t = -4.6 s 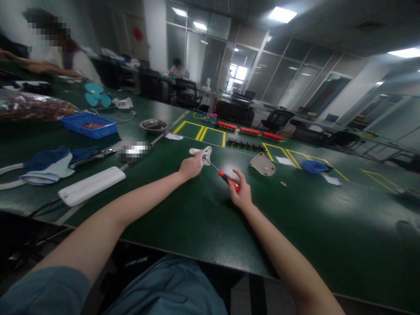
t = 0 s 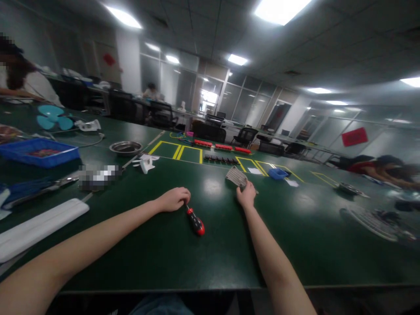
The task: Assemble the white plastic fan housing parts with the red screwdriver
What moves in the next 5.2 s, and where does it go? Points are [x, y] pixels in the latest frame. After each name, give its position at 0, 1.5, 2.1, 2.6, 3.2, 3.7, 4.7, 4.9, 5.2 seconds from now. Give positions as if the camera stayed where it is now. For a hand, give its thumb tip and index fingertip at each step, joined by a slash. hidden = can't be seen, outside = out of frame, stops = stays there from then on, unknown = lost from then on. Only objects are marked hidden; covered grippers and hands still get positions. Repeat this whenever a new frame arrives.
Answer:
red and black screwdriver: [195, 220] [195, 220] [195, 220] [195, 220] [195, 220] [195, 220] [219, 190] [213, 190] [215, 191]
white ribbed fan clip housing: [237, 178] [233, 181] [246, 178] [244, 176] [211, 185] [198, 194] [179, 199] [182, 202] [189, 211]
left hand: [183, 201]/[186, 204] [186, 200]/[189, 204] [186, 200]/[189, 204] [187, 200]/[189, 204] [187, 196]/[192, 196] [189, 197]/[196, 187] [187, 196]/[185, 185] [189, 203]/[190, 193] [194, 213]/[197, 201]
right hand: [239, 187]/[247, 179] [239, 184]/[238, 189] [254, 183]/[250, 186] [252, 179]/[248, 183] [218, 195]/[218, 192] [207, 206]/[205, 201] [218, 187]/[216, 188] [213, 192]/[214, 191] [224, 185]/[226, 182]

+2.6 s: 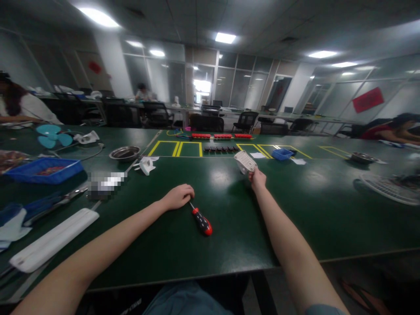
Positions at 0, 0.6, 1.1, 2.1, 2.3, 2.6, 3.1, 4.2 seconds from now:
red and black screwdriver: [201, 220] [201, 220] [201, 220] [220, 180] [214, 181] [215, 182] [212, 185] [212, 185]
white ribbed fan clip housing: [246, 163] [213, 176] [200, 187] [182, 195] [185, 197] [193, 205] stops
small round washer: [261, 176] [261, 176] [261, 176] [261, 176] [261, 176] [261, 176] hidden [228, 182]
left hand: [190, 195]/[193, 198] [189, 190]/[194, 190] [191, 191]/[197, 181] [188, 191]/[186, 180] [192, 197]/[191, 187] [197, 206]/[199, 195] stops
right hand: [254, 164]/[251, 169] [221, 186]/[220, 182] [211, 198]/[208, 193] [220, 178]/[218, 179] [216, 183]/[217, 182] [226, 175]/[228, 171] [254, 174]/[260, 173] [231, 181]/[230, 181]

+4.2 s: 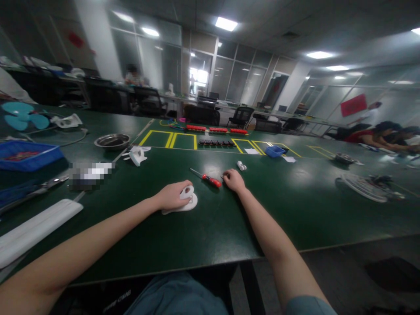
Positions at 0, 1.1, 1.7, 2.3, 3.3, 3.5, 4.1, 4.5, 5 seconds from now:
small white plastic hinge connector: [241, 165] [241, 165] [241, 165] [238, 165] [222, 165] [205, 173] [202, 179] [193, 180] [181, 176]
left hand: [191, 199]/[193, 190] [191, 199]/[192, 190] [191, 200]/[193, 190] [190, 200]/[192, 189] [190, 200]/[192, 191] [191, 200]/[193, 190] [192, 201]/[193, 189] [188, 189]/[190, 176] [186, 181]/[185, 179]
right hand: [225, 176]/[224, 176] [224, 174]/[224, 175] [230, 170]/[229, 170] [236, 174]/[237, 169] [226, 171]/[223, 164] [211, 177]/[207, 170] [205, 185]/[205, 177] [195, 185]/[197, 180] [187, 200]/[189, 180]

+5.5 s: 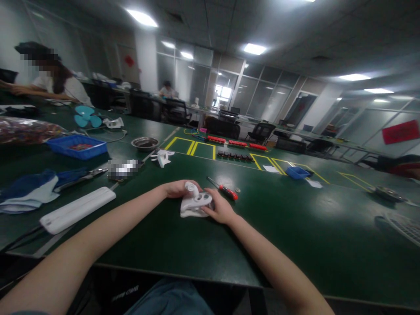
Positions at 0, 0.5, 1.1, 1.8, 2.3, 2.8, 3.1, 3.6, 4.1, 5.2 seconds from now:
white ribbed fan clip housing: [197, 205] [197, 204] [197, 204] [197, 204] [202, 199] stops
small white plastic hinge connector: [191, 187] [193, 191] [192, 192] [194, 192] [199, 186] stops
left hand: [193, 194]/[200, 188] [194, 199]/[203, 191] [192, 199]/[202, 194] [192, 203]/[204, 194] [202, 196]/[206, 189] stops

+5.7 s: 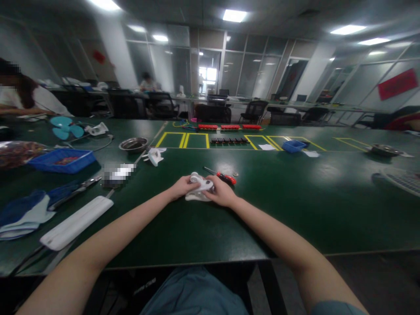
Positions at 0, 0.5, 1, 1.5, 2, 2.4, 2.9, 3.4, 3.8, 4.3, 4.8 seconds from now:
white ribbed fan clip housing: [200, 188] [200, 188] [201, 188] [201, 188] [205, 189] [205, 189] [205, 188] [204, 187] [198, 176] [199, 180] [201, 182]
small white plastic hinge connector: [195, 178] [195, 175] [195, 176] [195, 177] [196, 177] [196, 177] [196, 175] [195, 174] [188, 166] [192, 170] [195, 169]
left hand: [201, 184]/[204, 179] [200, 183]/[204, 178] [201, 185]/[203, 179] [203, 190]/[204, 178] [204, 196]/[203, 188] [204, 196]/[201, 189] [205, 196]/[201, 190] [202, 193]/[201, 182] [196, 178]/[198, 177] [196, 182]/[204, 180] [197, 185]/[205, 182]
right hand: [205, 193]/[205, 179] [205, 193]/[205, 178] [204, 193]/[205, 179] [205, 192]/[206, 179] [238, 173]/[238, 171] [231, 175]/[231, 172] [233, 175]/[232, 172] [234, 173]/[232, 172] [233, 173]/[232, 173] [231, 172]/[230, 172] [232, 171]/[230, 168]

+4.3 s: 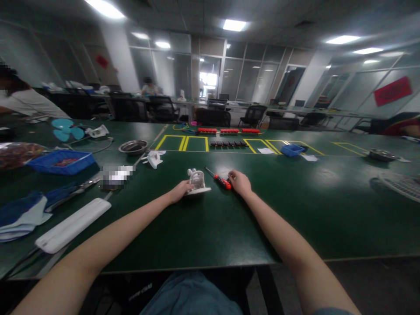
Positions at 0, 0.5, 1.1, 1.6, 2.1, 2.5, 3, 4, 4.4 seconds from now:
white ribbed fan clip housing: [198, 183] [199, 184] [202, 189] [207, 196] [207, 196] [206, 199] [207, 199] [198, 180] [198, 180]
small white plastic hinge connector: [191, 172] [193, 172] [196, 175] [201, 179] [201, 179] [204, 179] [203, 178] [191, 171] [191, 171]
left hand: [194, 184]/[202, 183] [195, 187]/[204, 185] [198, 190]/[204, 189] [202, 195]/[207, 193] [204, 195]/[208, 194] [205, 195]/[202, 186] [203, 196]/[210, 183] [198, 181]/[199, 171] [197, 181]/[199, 172]
right hand: [230, 175]/[229, 175] [230, 174]/[229, 171] [208, 190]/[209, 188] [208, 191]/[214, 190] [208, 190]/[211, 178] [210, 193]/[213, 190] [209, 191]/[212, 190] [230, 178]/[229, 177] [230, 178]/[231, 177]

